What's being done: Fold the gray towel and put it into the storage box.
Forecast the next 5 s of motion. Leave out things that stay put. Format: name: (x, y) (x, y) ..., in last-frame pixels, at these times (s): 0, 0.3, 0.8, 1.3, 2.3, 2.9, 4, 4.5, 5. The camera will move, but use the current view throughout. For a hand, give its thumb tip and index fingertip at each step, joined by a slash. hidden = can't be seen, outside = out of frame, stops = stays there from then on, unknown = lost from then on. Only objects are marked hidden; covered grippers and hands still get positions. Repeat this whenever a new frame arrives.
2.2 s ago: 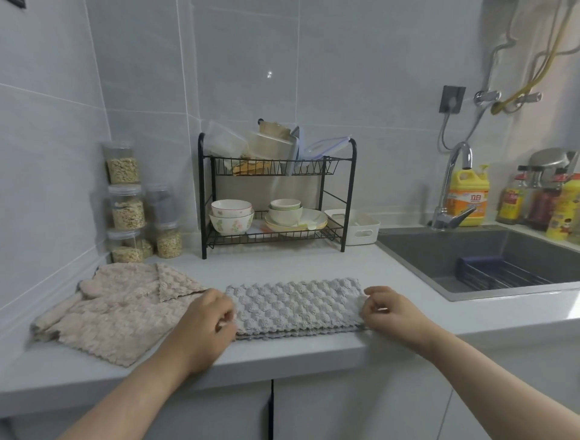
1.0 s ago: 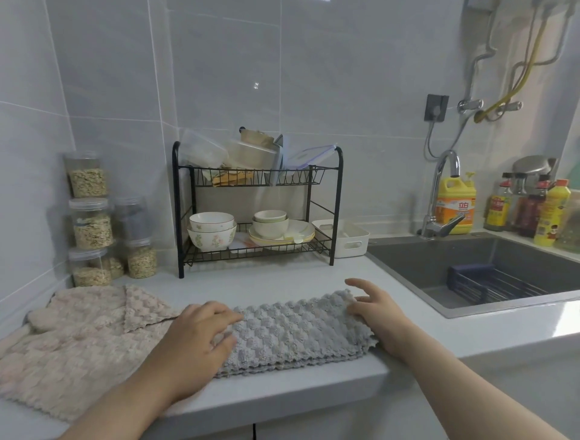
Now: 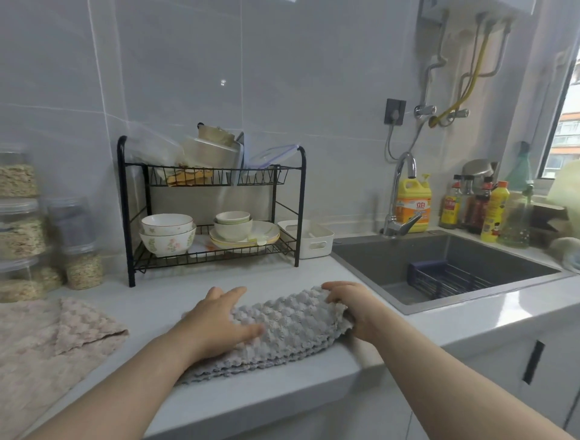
gray towel: (276, 333) (276, 328) (237, 339) (251, 322) (237, 332) (250, 308) (251, 306) (253, 303) (254, 301)
left hand: (267, 327)/(246, 284) (177, 315)/(174, 306) (126, 315)/(139, 299) (130, 315)/(145, 300) (229, 312)/(225, 283) (238, 299)/(239, 290) (230, 280)/(229, 289) (236, 303)/(229, 280) (233, 296)/(231, 287)
right hand: (335, 304)/(321, 292) (336, 281)/(333, 279) (203, 312)/(211, 316) (194, 335)/(197, 318) (257, 310)/(254, 306) (287, 274)/(268, 300) (285, 305)/(263, 293) (270, 305)/(272, 286) (273, 292)/(275, 282)

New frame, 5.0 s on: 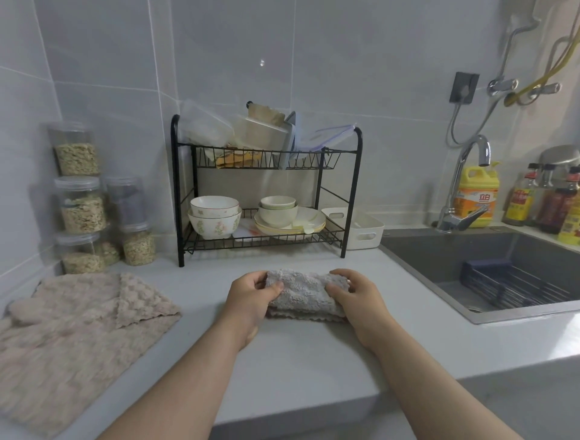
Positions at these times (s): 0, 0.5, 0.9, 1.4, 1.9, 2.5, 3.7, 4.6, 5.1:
gray towel: (304, 294) (302, 297) (305, 298) (319, 262) outside hidden outside hidden hidden
left hand: (282, 286)/(281, 277) (283, 286)/(274, 268) (288, 295)/(285, 275) (298, 258)/(297, 248) (562, 77)/(564, 71) unknown
right hand: (324, 286)/(327, 276) (323, 291)/(322, 280) (327, 298)/(325, 281) (341, 250)/(340, 250) outside unknown

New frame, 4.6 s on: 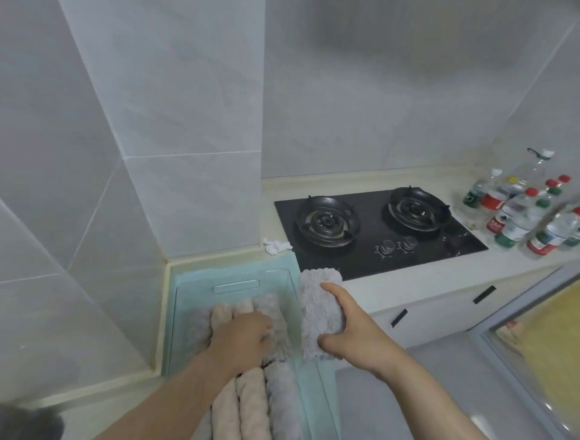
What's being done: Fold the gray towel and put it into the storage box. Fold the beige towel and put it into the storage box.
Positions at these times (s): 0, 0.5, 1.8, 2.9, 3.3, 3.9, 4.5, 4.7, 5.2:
gray towel: (320, 313) (316, 348) (290, 413) (291, 390) (298, 409) (298, 409) hidden hidden hidden
left hand: (268, 331)/(267, 338) (276, 436)/(288, 419) outside/(281, 434) outside/(263, 424) (222, 333)/(232, 330) (153, 414)/(180, 396) unknown
right hand: (323, 340)/(317, 284) (316, 380)/(314, 316) (301, 397)/(288, 371) (289, 425)/(273, 392) (267, 339)/(251, 321) (316, 331)/(300, 318) unknown

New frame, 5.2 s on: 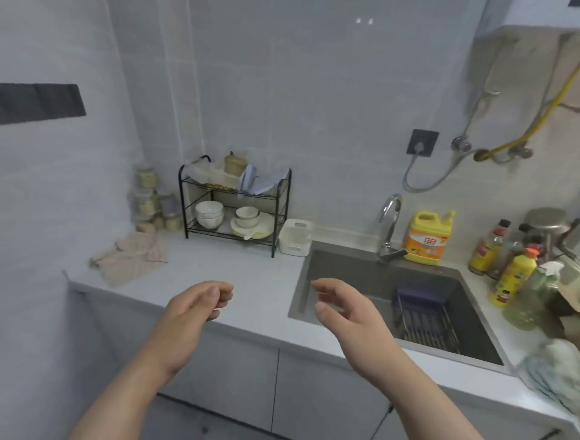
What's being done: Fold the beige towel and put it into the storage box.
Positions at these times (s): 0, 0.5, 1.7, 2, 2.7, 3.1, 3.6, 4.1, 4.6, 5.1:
beige towel: (131, 257) (131, 257) (131, 257) (131, 257) (142, 281) (138, 278) (158, 282) (167, 284) (191, 281) (203, 284)
left hand: (216, 288)/(233, 289) (98, 267)/(116, 267) (116, 211)/(121, 210) (135, 224)/(142, 221) (142, 247)/(138, 248) (135, 250)/(131, 254) (156, 259)/(161, 253) (160, 280)/(176, 262) (182, 276)/(196, 256) (191, 246)/(189, 250)
right hand: (315, 304)/(308, 286) (194, 262)/(186, 249) (146, 217)/(146, 215) (149, 236)/(151, 236) (163, 263)/(163, 265) (165, 265)/(163, 268) (197, 258)/(205, 257) (166, 282)/(191, 266) (198, 279)/(214, 262) (232, 256)/(240, 256)

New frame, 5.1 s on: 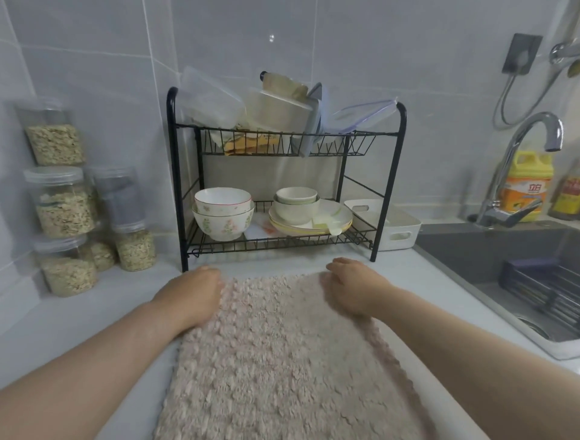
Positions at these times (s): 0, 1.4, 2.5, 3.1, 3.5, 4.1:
beige towel: (285, 361) (298, 423) (299, 403) (340, 394) (345, 394) (363, 389)
left hand: (218, 280)/(216, 292) outside (190, 429)/outside (334, 422)/(321, 343) outside/(320, 336) (211, 341)/(208, 320)
right hand: (328, 274)/(331, 272) (434, 415)/(427, 412) (385, 346)/(383, 340) (396, 329)/(388, 289) (404, 345)/(389, 299) (371, 283)/(360, 270)

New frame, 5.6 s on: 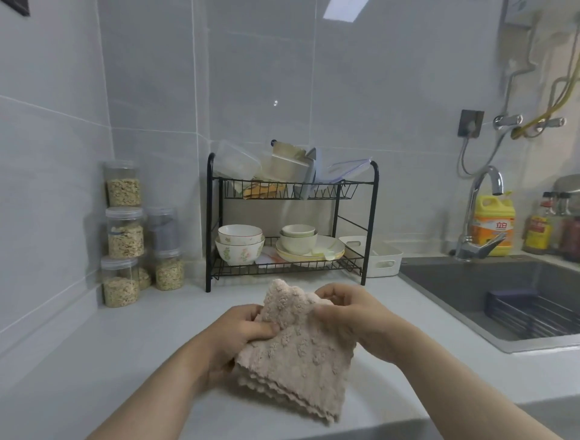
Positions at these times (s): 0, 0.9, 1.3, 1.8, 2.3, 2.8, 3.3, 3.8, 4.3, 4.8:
beige towel: (297, 352) (290, 327) (291, 336) (293, 333) (291, 329) (291, 327) (307, 278) (519, 162) outside outside
left hand: (282, 341)/(281, 329) (264, 331)/(269, 309) (271, 320)/(258, 321) (280, 349)/(272, 316) (265, 324)/(256, 315) (267, 329)/(253, 320) (285, 281)/(271, 284) (486, 160)/(469, 167) outside outside
right hand: (312, 311)/(311, 307) (318, 334)/(309, 314) (327, 313)/(321, 328) (314, 336)/(315, 320) (316, 320)/(322, 301) (318, 328)/(320, 313) (338, 273)/(334, 268) (570, 158)/(570, 149) outside unknown

